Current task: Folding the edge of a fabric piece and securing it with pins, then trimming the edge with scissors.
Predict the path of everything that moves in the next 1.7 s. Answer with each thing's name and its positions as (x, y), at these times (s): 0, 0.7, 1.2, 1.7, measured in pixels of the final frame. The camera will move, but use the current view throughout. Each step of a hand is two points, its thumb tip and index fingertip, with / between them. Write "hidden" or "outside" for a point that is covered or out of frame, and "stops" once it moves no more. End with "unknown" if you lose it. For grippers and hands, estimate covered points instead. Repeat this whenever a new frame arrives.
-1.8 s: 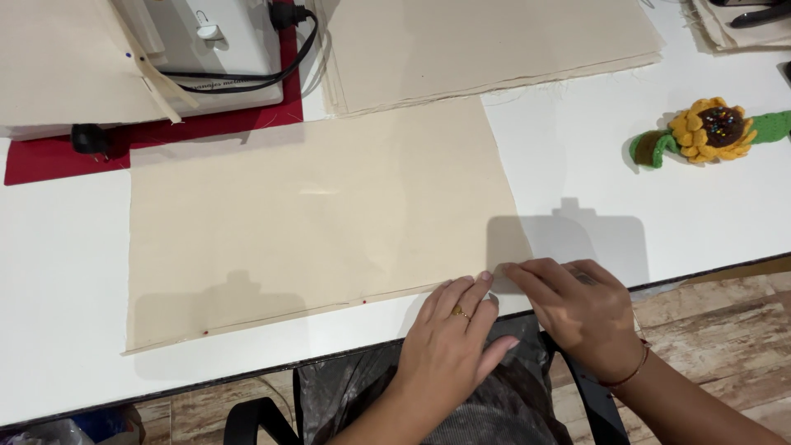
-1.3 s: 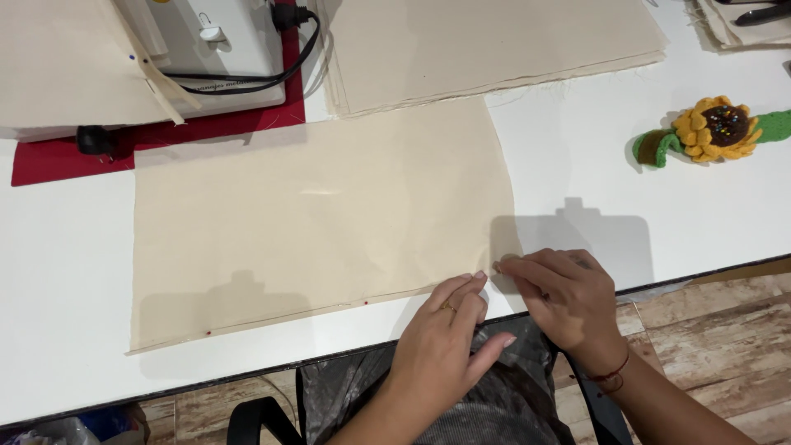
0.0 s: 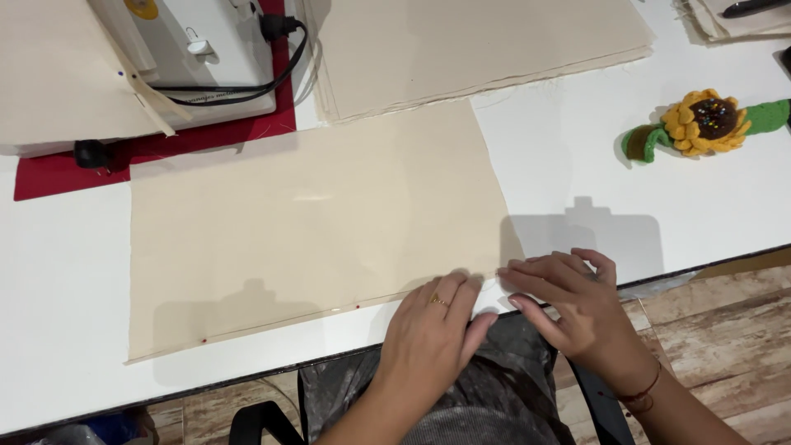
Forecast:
green-handled scissors: hidden outside outside (765, 276)
left hand: (495, 312)/(480, 281) (492, 267)/(483, 274) (482, 260)/(479, 266) (483, 265)/(482, 265)
right hand: (516, 294)/(503, 274) outside unknown

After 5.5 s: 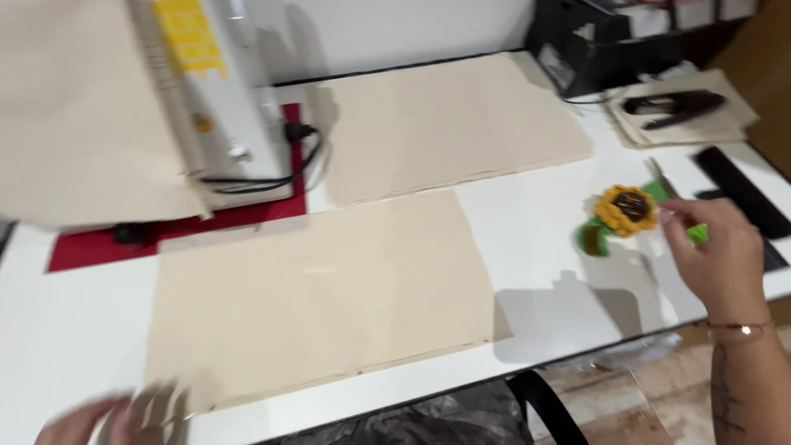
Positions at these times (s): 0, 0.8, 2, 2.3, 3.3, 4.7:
beige fabric piece with pinned hem: (321, 297) (342, 311) outside outside (148, 230) (148, 230)
beige fabric piece: (445, 130) (445, 130) (445, 130) (445, 130) (445, 130) (457, 107)
left hand: (125, 396)/(126, 376) (286, 288)/(271, 247) outside outside outside (377, 127)/(395, 129)
right hand: (663, 223)/(656, 210) (491, 301)/(470, 282) outside outside (352, 98)/(347, 96) (534, 124)/(521, 129)

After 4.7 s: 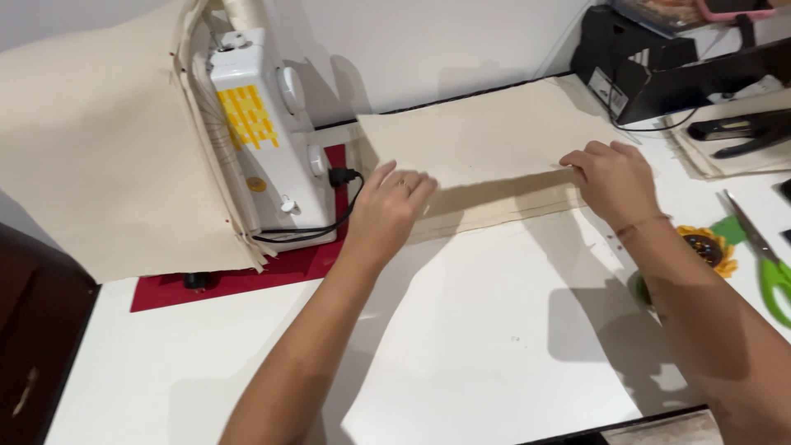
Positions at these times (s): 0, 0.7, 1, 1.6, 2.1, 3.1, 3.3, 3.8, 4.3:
beige fabric piece: (494, 142) (458, 319) (452, 326) (433, 334) (415, 334) (399, 341) (402, 341) (408, 340) (419, 336)
left hand: (409, 183)/(428, 185) outside/(341, 424) outside/(332, 440) outside outside outside outside outside outside
right hand: (579, 163)/(564, 167) (541, 390)/(510, 377) (520, 437)/(501, 389) outside/(350, 444) (351, 435)/(354, 439) outside/(353, 437) (342, 444)/(354, 439) (361, 440)/(370, 437) (385, 443)/(392, 437)

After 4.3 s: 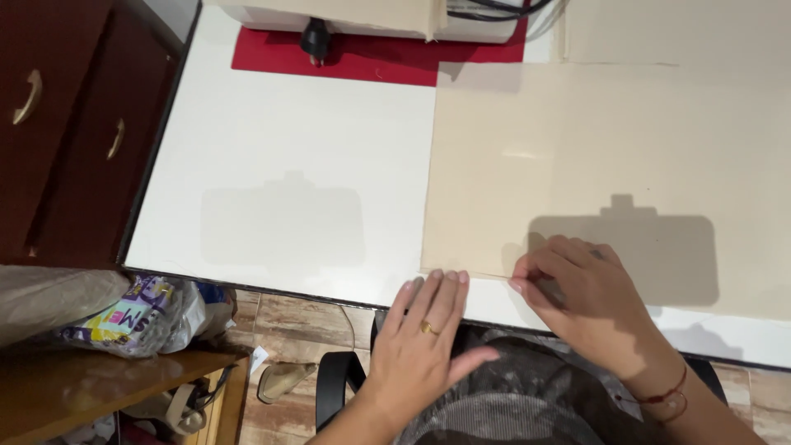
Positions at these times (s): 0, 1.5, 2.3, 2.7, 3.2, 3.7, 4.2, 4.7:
beige fabric piece: (624, 179) (661, 182) (670, 183) (673, 181) (667, 176) (665, 178) stops
left hand: (505, 357)/(463, 275) (568, 361)/(556, 281) (611, 372)/(580, 286) (594, 357)/(576, 281) (614, 368)/(598, 286) (632, 371)/(609, 287) (641, 367)/(622, 287) (668, 379)/(653, 291)
right hand: (517, 284)/(524, 281) (564, 289)/(580, 284) (614, 293)/(618, 290) (617, 299)/(623, 292) (615, 293)/(629, 291) (639, 292)/(644, 293) (668, 300)/(671, 299) (698, 306)/(699, 299)

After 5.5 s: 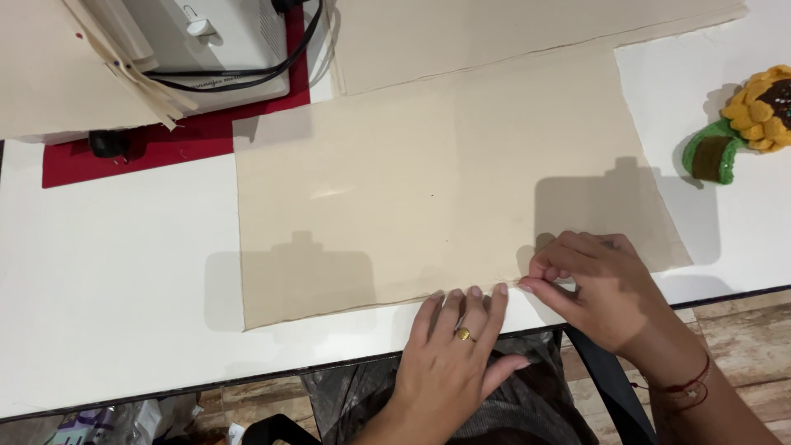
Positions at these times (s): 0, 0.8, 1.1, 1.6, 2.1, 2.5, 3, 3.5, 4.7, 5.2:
left hand: (531, 358)/(501, 287) (556, 351)/(536, 283) (562, 350)/(538, 283) (573, 345)/(558, 278) (598, 354)/(584, 275) (612, 347)/(596, 271) (629, 335)/(615, 271) (639, 333)/(633, 266) (668, 331)/(658, 259) (668, 332)/(663, 256)
right hand: (525, 282)/(542, 280) (571, 281)/(577, 275) (570, 274)/(580, 274) (589, 280)/(596, 277) (601, 270)/(620, 269) (631, 269)/(636, 273) (650, 271)/(654, 273) (648, 265)/(674, 264) (670, 259)/(688, 263) (677, 284)/(675, 260)

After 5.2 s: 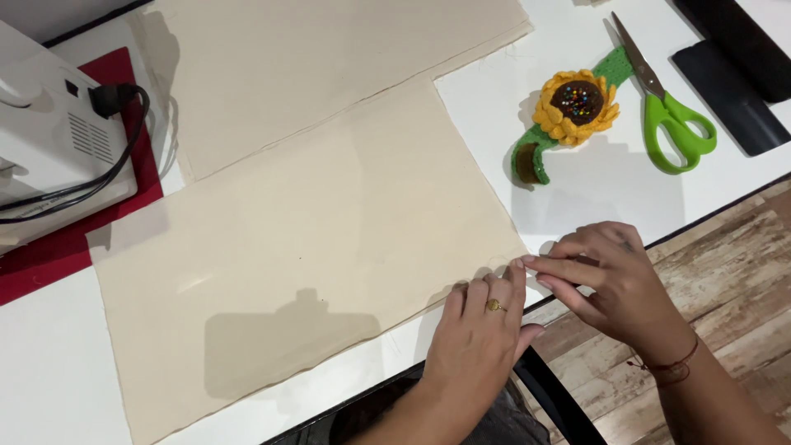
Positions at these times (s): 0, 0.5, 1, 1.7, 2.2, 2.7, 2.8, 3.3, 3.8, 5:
small bunch of sewing pins: hidden hidden hidden hidden (586, 95) (525, 100) (439, 161) (308, 258) (293, 269) (293, 269)
left hand: (543, 327)/(516, 261) (539, 323)/(523, 258) (541, 320)/(525, 258) (539, 318)/(524, 258) (538, 319)/(523, 258) (540, 317)/(520, 256) (539, 335)/(524, 269) outside outside outside
right hand: (543, 279)/(528, 261) (612, 116)/(612, 101) (600, 111)/(597, 94) (595, 114)/(593, 90) (596, 93)/(604, 92) (545, 85)/(547, 86) (448, 152)/(446, 155) (298, 249)/(305, 249) (244, 409)/(233, 402) (211, 413)/(211, 411)

